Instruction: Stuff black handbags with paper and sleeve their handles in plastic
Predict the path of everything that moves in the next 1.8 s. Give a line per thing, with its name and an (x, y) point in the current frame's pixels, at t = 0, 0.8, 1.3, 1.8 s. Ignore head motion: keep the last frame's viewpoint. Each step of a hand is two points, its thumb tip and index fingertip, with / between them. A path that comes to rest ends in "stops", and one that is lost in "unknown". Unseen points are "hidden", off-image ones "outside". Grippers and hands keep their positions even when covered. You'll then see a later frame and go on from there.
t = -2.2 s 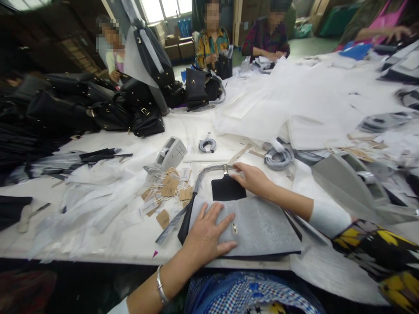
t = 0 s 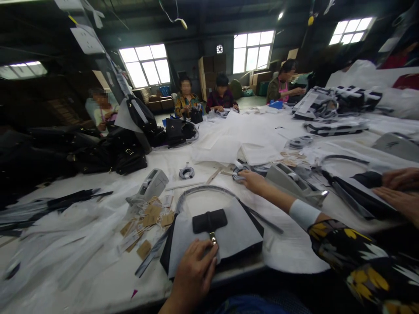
white foam tube: hidden (242, 155) (241, 157) (234, 182)
right hand: (240, 182)/(236, 178) (238, 158)/(238, 154) (239, 166)/(241, 160) (263, 199)/(258, 193)

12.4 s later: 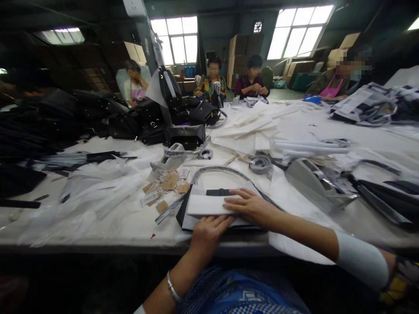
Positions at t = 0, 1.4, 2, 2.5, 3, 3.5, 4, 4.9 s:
black handbag with wrapped handle: (221, 208) (224, 209) (226, 212) (225, 211) (223, 213) (224, 212) (222, 211) (216, 194)
flat white foam pad: (213, 205) (222, 210) (226, 210) (226, 210) (226, 212) (226, 212) (221, 209) (201, 195)
left hand: (223, 226)/(234, 218) (219, 223)/(233, 210) (213, 225)/(231, 212) (216, 227)/(231, 213) (227, 227)/(237, 213) (225, 226)/(238, 214) (230, 228)/(233, 209) (212, 207)/(207, 189)
right hand: (237, 214)/(224, 209) (248, 221)/(226, 215) (294, 159)/(292, 151) (277, 168)/(276, 156) (258, 222)/(245, 212) (271, 250)/(268, 246) (259, 240)/(259, 232) (268, 209)/(269, 211)

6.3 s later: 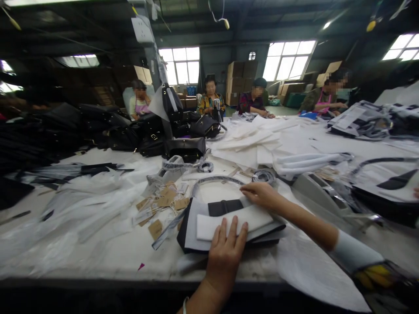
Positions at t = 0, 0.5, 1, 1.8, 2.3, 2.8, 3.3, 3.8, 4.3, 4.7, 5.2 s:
translucent wrapping strip: (245, 197) (239, 193) (244, 183) (271, 255) (273, 259) (268, 252) (269, 252) (271, 263) (272, 267) (277, 271) (281, 277)
left hand: (236, 239)/(246, 225) (241, 244)/(249, 230) (236, 242)/(247, 228) (236, 242)/(243, 226) (251, 259)/(265, 242) (250, 258)/(263, 240) (246, 254)/(261, 239) (241, 251)/(260, 237) (241, 250)/(260, 239) (242, 251)/(260, 238) (263, 250)/(258, 231)
right hand: (244, 193)/(241, 194) (234, 187)/(236, 185) (242, 189)/(240, 185) (272, 239)/(251, 232) (271, 226)/(256, 220) (243, 207)/(242, 209) (266, 223)/(254, 215) (293, 291)/(276, 280) outside/(283, 311) (288, 278)/(280, 278) (282, 266)/(269, 261)

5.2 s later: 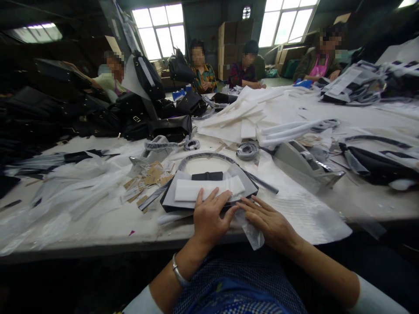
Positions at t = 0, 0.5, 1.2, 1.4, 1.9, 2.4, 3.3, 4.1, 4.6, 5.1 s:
translucent wrapping strip: (249, 227) (245, 235) (240, 202) (236, 189) stops
left hand: (236, 209)/(233, 194) (230, 203)/(234, 194) (229, 205)/(235, 200) (228, 205)/(234, 200) (227, 202)/(232, 196) (228, 203)/(233, 199) (219, 204)/(233, 196) (220, 204)/(234, 197) (221, 204)/(233, 196) (231, 203)/(234, 198)
right hand: (251, 219)/(241, 217) (254, 235)/(242, 232) (250, 195)/(237, 196) (234, 183)/(234, 184) (231, 185)/(231, 177) (228, 179)/(229, 175) unknown

